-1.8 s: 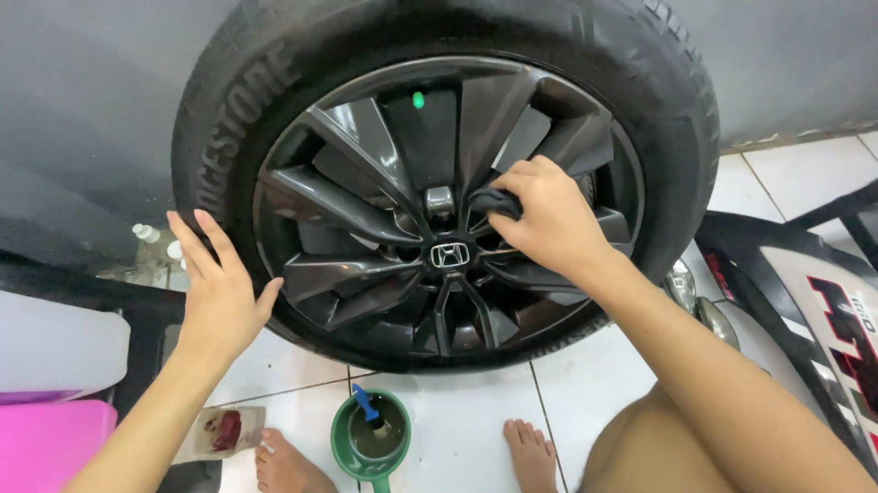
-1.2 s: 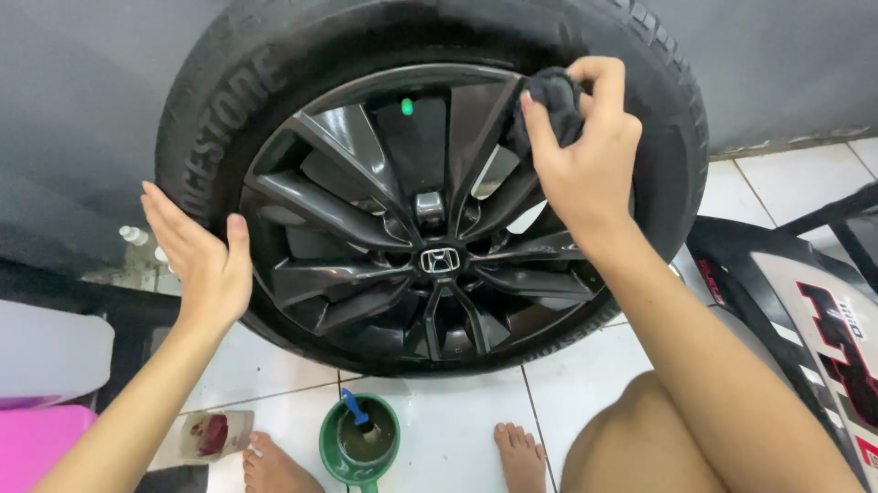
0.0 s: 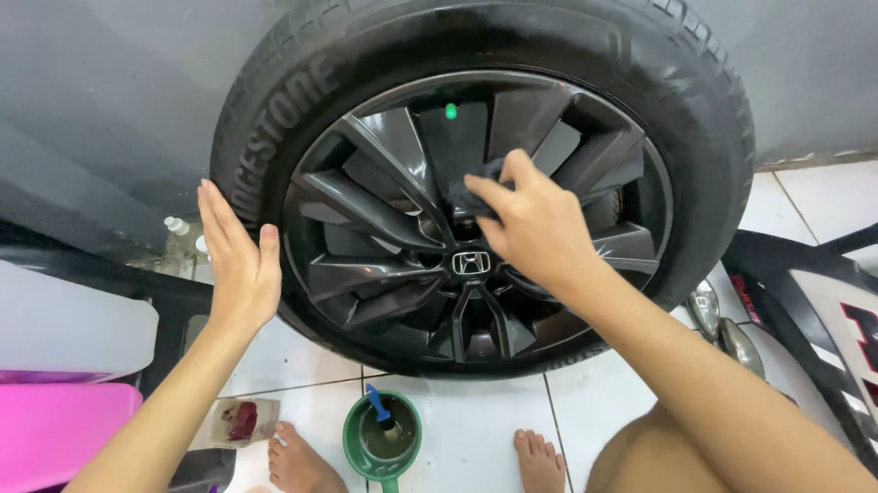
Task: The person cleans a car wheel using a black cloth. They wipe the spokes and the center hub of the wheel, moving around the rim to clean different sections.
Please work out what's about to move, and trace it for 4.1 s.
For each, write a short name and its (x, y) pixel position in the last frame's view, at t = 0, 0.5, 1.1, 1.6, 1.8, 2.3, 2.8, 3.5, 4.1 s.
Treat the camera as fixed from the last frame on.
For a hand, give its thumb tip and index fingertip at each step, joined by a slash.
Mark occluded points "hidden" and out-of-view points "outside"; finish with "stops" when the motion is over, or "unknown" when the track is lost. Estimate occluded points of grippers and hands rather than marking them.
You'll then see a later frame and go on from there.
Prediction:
black cloth: (477, 192) (471, 225) (465, 240) (451, 246) (442, 259) (452, 269) (485, 262) (500, 269) (534, 271)
left hand: (266, 221)/(208, 180) (276, 227)/(215, 183) (311, 261)/(217, 189) (300, 268)/(219, 188) (299, 268)/(218, 188) (310, 269)/(216, 191) (303, 268)/(217, 187) (311, 269)/(218, 191) (310, 271)/(213, 192)
right hand: (483, 216)/(472, 184) (476, 248)/(471, 218) (470, 260)/(464, 226) (452, 263)/(439, 244) (442, 281)/(431, 261) (459, 293)/(456, 272) (487, 280)/(488, 256) (500, 272)/(505, 262) (529, 268)/(537, 260)

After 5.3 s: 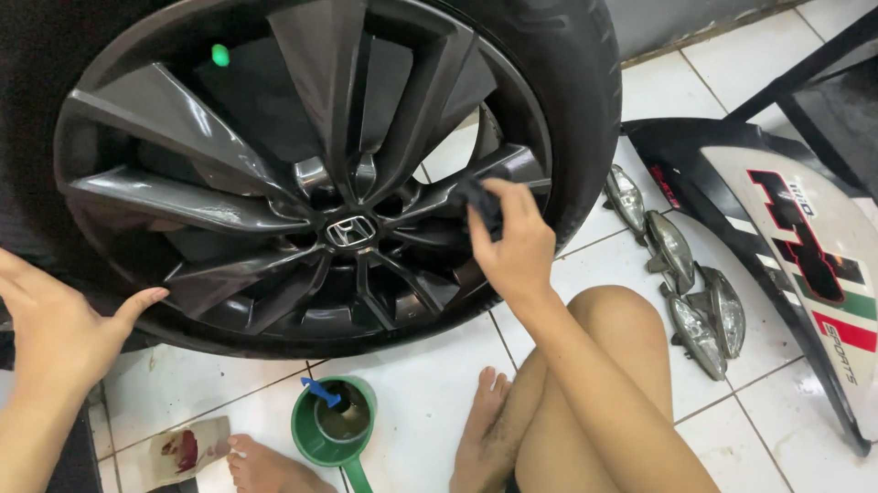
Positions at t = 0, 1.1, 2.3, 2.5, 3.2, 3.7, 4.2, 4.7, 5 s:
black cloth: (481, 203) (501, 200) (399, 228) (400, 208) (404, 201) (383, 237) (362, 238) (361, 270) (355, 275)
right hand: (481, 208)/(490, 191) (499, 195)/(507, 185) (397, 224)/(401, 216) (388, 207)/(396, 202) (395, 201)/(391, 187) (380, 241)/(373, 220) (360, 247)/(372, 209) (350, 251)/(375, 211) (350, 259)/(358, 218)

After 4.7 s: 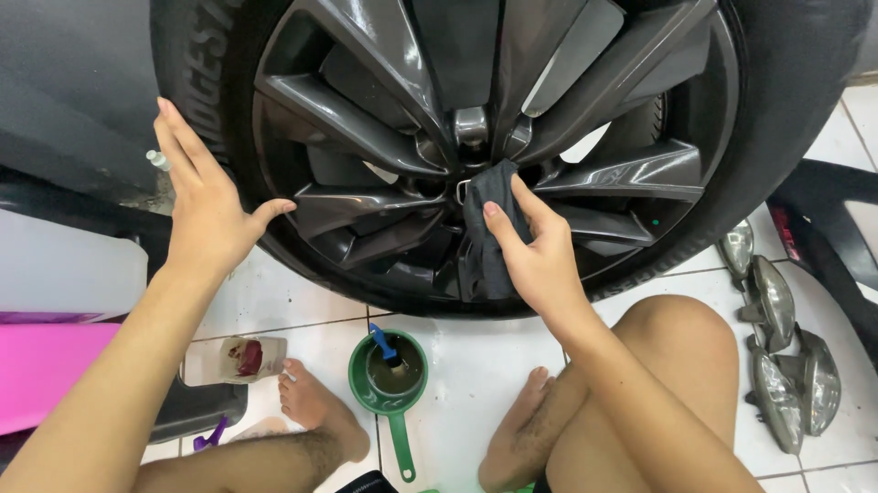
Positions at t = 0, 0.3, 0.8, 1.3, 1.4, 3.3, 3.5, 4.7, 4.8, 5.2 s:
black cloth: (487, 230) (483, 234) (484, 214) (502, 223) (506, 227) (562, 239) (537, 239) (547, 261) (539, 262) (532, 259)
right hand: (489, 208)/(512, 176) (489, 215)/(497, 178) (481, 225)/(502, 182) (511, 247)/(514, 215) (516, 249)/(517, 218) (557, 258)/(573, 218) (541, 255)/(552, 218) (534, 267)/(575, 249) (524, 266)/(565, 247) (510, 275)/(544, 248)

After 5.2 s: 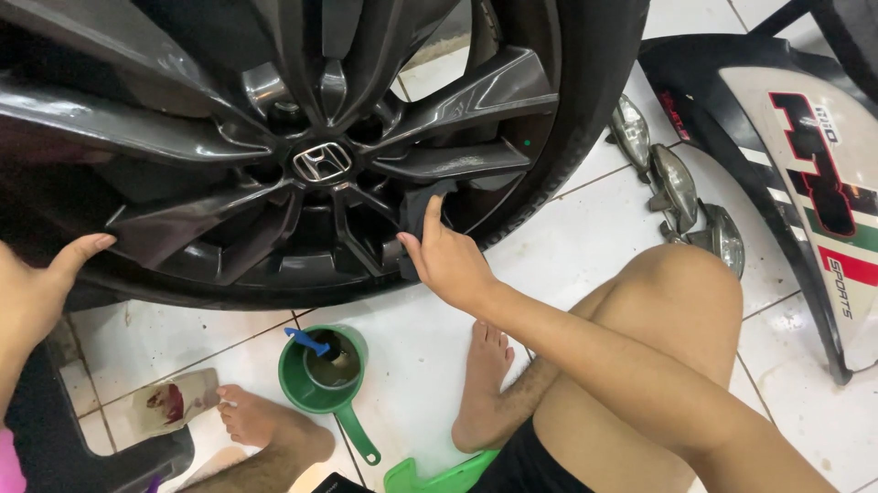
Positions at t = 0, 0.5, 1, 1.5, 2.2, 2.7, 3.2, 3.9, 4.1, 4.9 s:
black cloth: (423, 214) (386, 194) (377, 194) (366, 212) (357, 221) (353, 219) (367, 206) (324, 198) (312, 199) (383, 223)
right hand: (402, 238)/(434, 197) (372, 224)/(392, 171) (359, 224)/(374, 171) (352, 244)/(338, 198) (348, 246)/(349, 193) (350, 238)/(338, 192) (375, 228)/(352, 186) (325, 229)/(298, 181) (313, 227)/(286, 177) (392, 244)/(373, 189)

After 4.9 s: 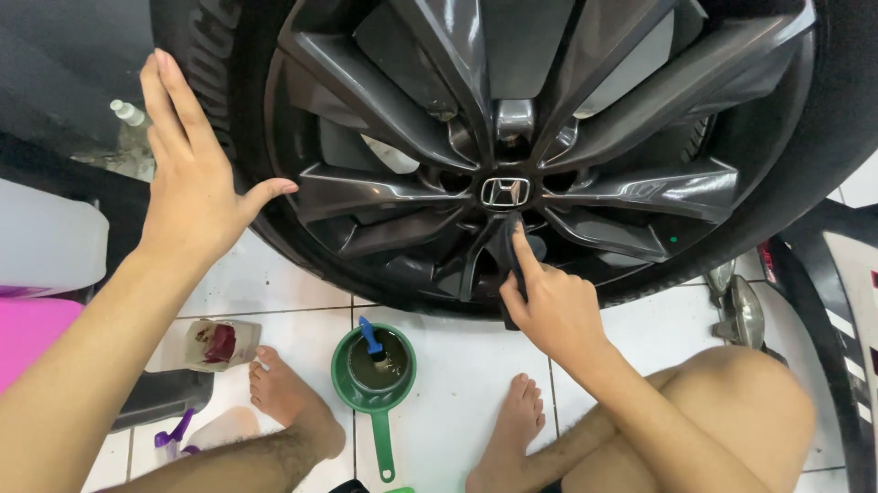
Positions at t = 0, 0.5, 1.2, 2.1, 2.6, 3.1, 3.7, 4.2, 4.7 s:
black cloth: (513, 257) (509, 265) (510, 268) (517, 260) (516, 256) (520, 282) (506, 265) (527, 257) (523, 264)
right hand: (513, 279)/(516, 225) (511, 264)/(520, 224) (517, 253)/(518, 215) (517, 260)/(524, 216) (516, 253)/(526, 226) (519, 250)/(498, 236) (515, 249)/(505, 216) (516, 287)/(528, 229) (525, 299)/(528, 240)

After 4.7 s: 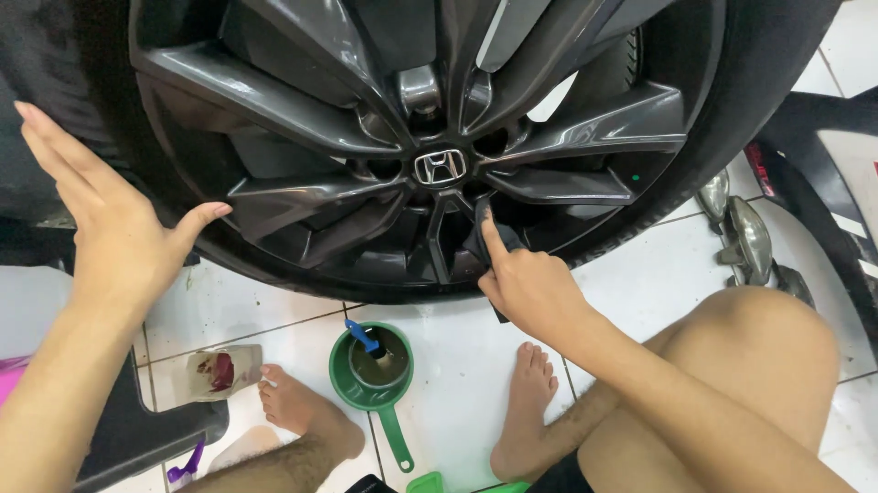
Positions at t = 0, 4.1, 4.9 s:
black cloth: (488, 238) (492, 276) (464, 209)
left hand: (233, 198)/(34, 122) (223, 200)/(55, 137) (231, 197)/(31, 112)
right hand: (498, 274)/(488, 213) (505, 259)/(508, 258) (451, 211)/(465, 196)

